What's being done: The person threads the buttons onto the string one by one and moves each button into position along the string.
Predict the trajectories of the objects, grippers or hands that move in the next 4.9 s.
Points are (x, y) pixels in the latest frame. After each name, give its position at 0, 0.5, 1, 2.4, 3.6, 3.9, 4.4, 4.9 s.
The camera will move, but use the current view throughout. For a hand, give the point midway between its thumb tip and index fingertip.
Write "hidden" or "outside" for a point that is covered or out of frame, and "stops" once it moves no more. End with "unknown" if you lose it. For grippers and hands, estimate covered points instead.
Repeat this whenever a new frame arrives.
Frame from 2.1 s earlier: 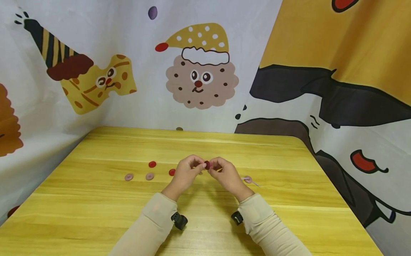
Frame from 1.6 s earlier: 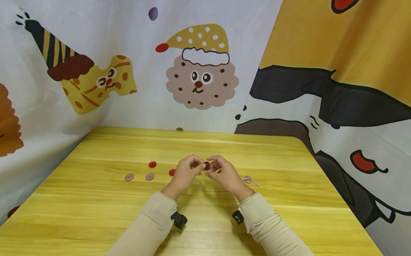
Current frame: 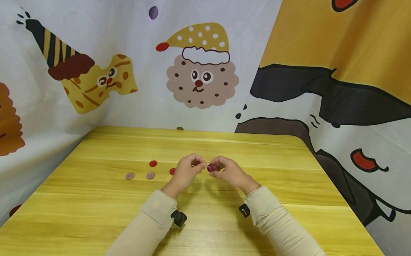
dark red button: (212, 168) (216, 168) (219, 169) (239, 170) (243, 175) (244, 176) stops
thin pink string: (207, 166) (210, 166) (212, 166) (221, 167) (223, 169) (224, 170) stops
right hand: (211, 171) (216, 171) (219, 172) (238, 173) (244, 178) (244, 180) stops

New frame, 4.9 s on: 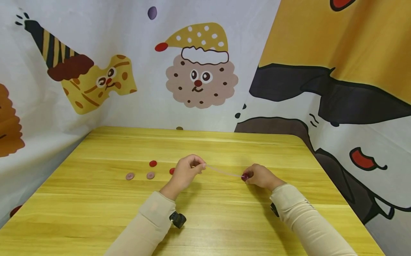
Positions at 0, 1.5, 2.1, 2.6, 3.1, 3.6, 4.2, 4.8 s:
thin pink string: (224, 171) (218, 176) (209, 168) (208, 168) (207, 168) (255, 182) stops
left hand: (207, 167) (208, 169) (209, 169) (209, 169) (207, 168) (190, 159) (167, 154) (147, 153)
right hand: (245, 181) (222, 170) (211, 170) stops

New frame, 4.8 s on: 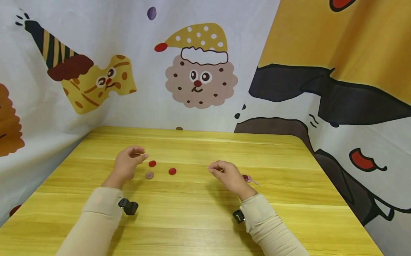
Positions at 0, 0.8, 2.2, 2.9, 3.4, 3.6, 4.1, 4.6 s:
pale pink button: (129, 176) (129, 176) (130, 177) (130, 177) (130, 175) (130, 172) (136, 161) (148, 156)
left hand: (146, 153) (133, 162) (132, 177) (131, 177) (132, 175) (131, 173) (138, 162) (149, 156)

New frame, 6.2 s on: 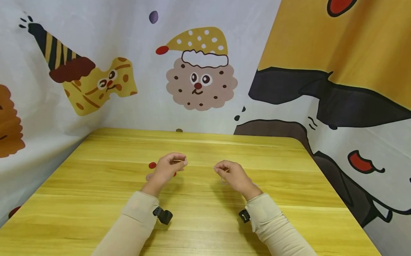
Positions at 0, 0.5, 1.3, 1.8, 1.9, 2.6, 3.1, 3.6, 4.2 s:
thin pink string: (215, 168) (213, 168) (255, 185) stops
pale pink button: (186, 161) (195, 165) (205, 169) (208, 170) stops
left hand: (188, 161) (198, 165) (207, 170) (210, 170) stops

